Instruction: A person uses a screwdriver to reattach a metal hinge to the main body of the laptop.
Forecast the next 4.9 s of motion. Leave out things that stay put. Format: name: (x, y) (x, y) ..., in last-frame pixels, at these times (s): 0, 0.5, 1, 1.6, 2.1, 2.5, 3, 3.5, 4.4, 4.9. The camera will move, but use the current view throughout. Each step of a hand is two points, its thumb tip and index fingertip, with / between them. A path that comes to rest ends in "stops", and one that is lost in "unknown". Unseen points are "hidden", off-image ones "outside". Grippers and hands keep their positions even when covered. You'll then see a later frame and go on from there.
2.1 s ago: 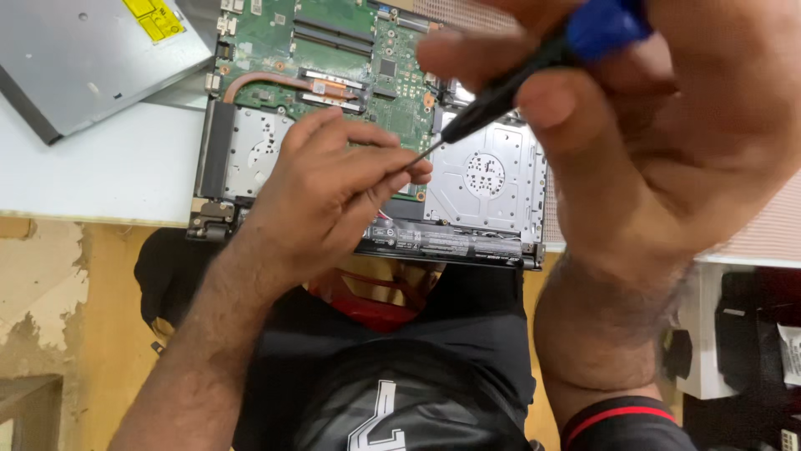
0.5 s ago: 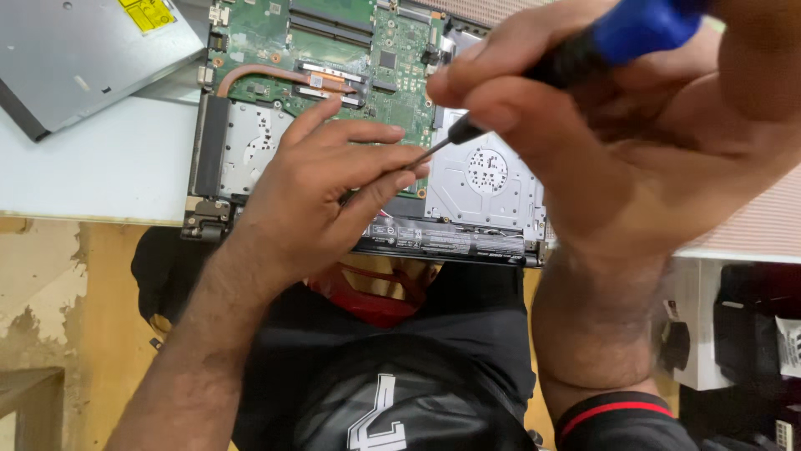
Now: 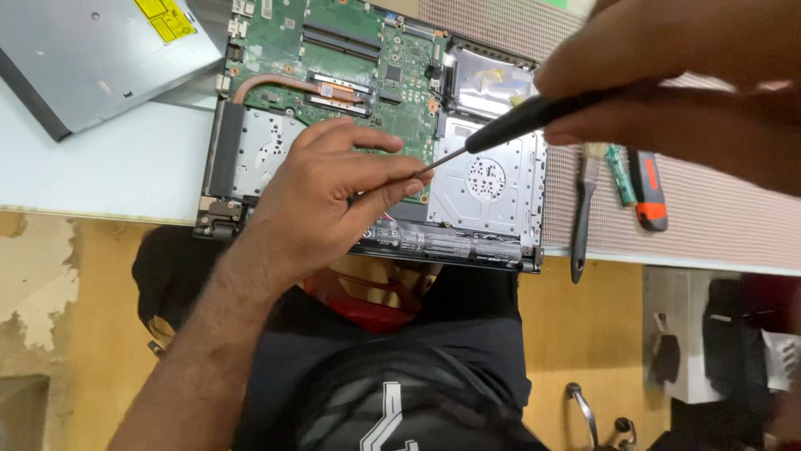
black and blue screwdriver with magnet on shaft: hidden (502, 100) (480, 135) (446, 168) (496, 166) (685, 186) (647, 201) (600, 202) (617, 209) (639, 208)
left hand: (414, 194)/(428, 174) (417, 186)/(428, 167) (416, 189)/(429, 168) (377, 165)/(405, 137) (341, 152)/(373, 135) (362, 216)/(391, 198) (359, 214)/(388, 202) (360, 199)/(396, 211) (204, 295)/(129, 212) (250, 260)/(188, 177)

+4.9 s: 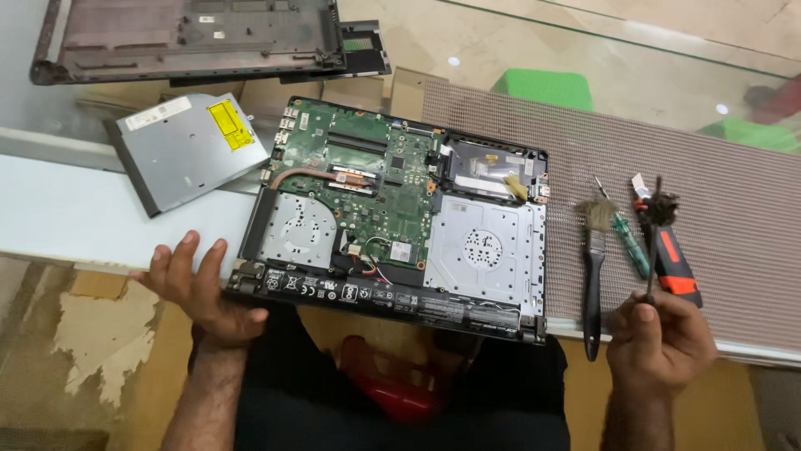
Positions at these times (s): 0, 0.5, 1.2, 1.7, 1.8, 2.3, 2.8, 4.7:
black and blue screwdriver with magnet on shaft: (651, 282) (679, 290) (654, 290) (649, 289) (652, 290) (660, 297) (663, 297) (688, 300)
left hand: (261, 318)/(226, 248) (254, 299)/(225, 269) (259, 284)/(220, 271) (274, 296)/(216, 269) (267, 288)/(220, 269) (276, 303)/(235, 256) (418, 237)/(412, 215) (298, 343)/(271, 307)
right hand: (645, 301)/(647, 298) (657, 313)/(643, 316) (643, 316)/(633, 323) (642, 310)/(636, 313) (644, 312)/(636, 317) (651, 315)/(642, 320) (652, 318)/(642, 318) (667, 316)/(651, 322)

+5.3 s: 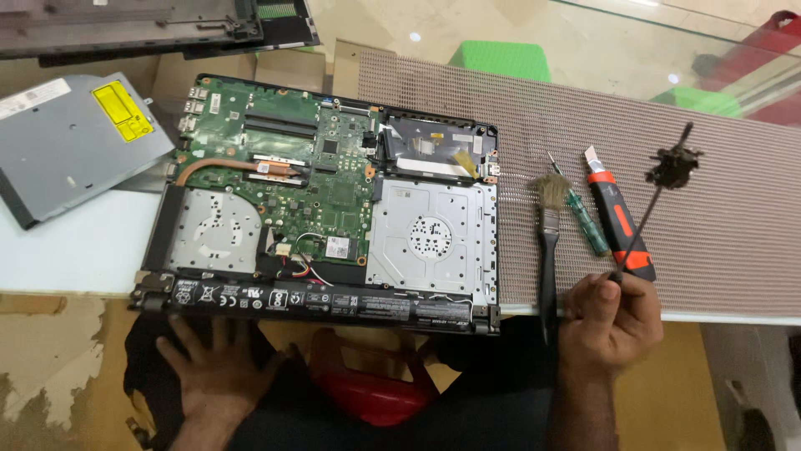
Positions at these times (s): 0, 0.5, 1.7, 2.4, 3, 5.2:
left hand: (289, 355)/(243, 318) (368, 449)/(348, 434) (371, 418)/(368, 396) (79, 304)/(50, 246) (81, 298)/(58, 249) (72, 305)/(82, 318)

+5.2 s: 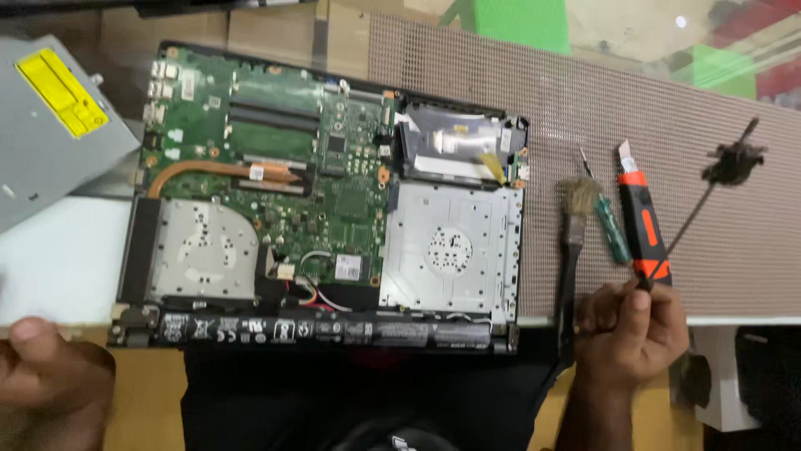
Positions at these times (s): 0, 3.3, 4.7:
black and blue screwdriver with magnet on shaft: (657, 269) (659, 254) (654, 248)
left hand: (26, 314)/(42, 319) (47, 299)/(4, 262) (39, 332)/(11, 282)
right hand: (641, 294)/(633, 296) (647, 275)/(627, 286) (648, 273)/(630, 283)

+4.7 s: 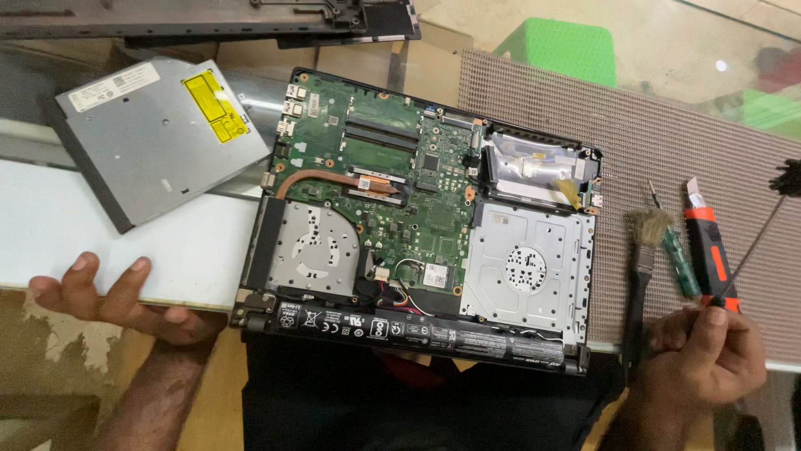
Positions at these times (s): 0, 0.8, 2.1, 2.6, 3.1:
black and blue screwdriver with magnet on shaft: (726, 288) (727, 283) (745, 301) (733, 299) (736, 292)
left hand: (173, 316)/(149, 271) (171, 317)/(148, 268) (149, 317)/(124, 286) unknown
right hand: (720, 312)/(699, 321) (720, 307)/(699, 322) (726, 330)/(709, 311) (720, 328)/(706, 309) (722, 323)/(710, 303)

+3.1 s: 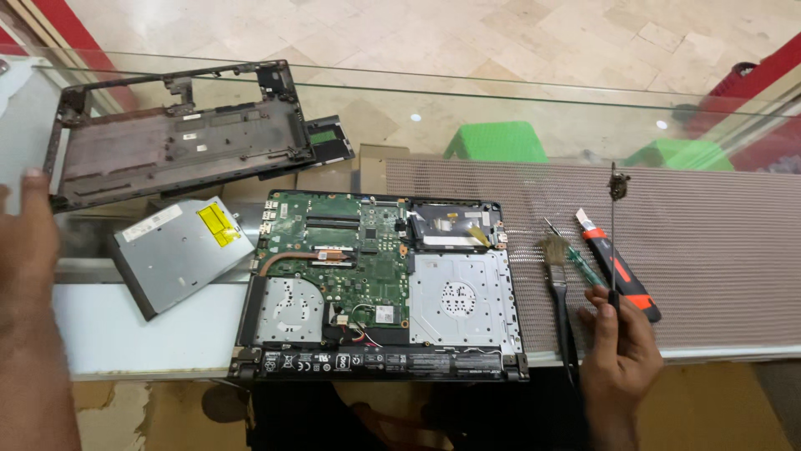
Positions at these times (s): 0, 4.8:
black and blue screwdriver with magnet on shaft: (613, 282) (595, 282)
laptop bottom cover: (178, 133) (156, 142)
left hand: (32, 173)/(1, 190) (39, 186)/(37, 180)
right hand: (612, 308)/(602, 296) (593, 303)/(585, 298)

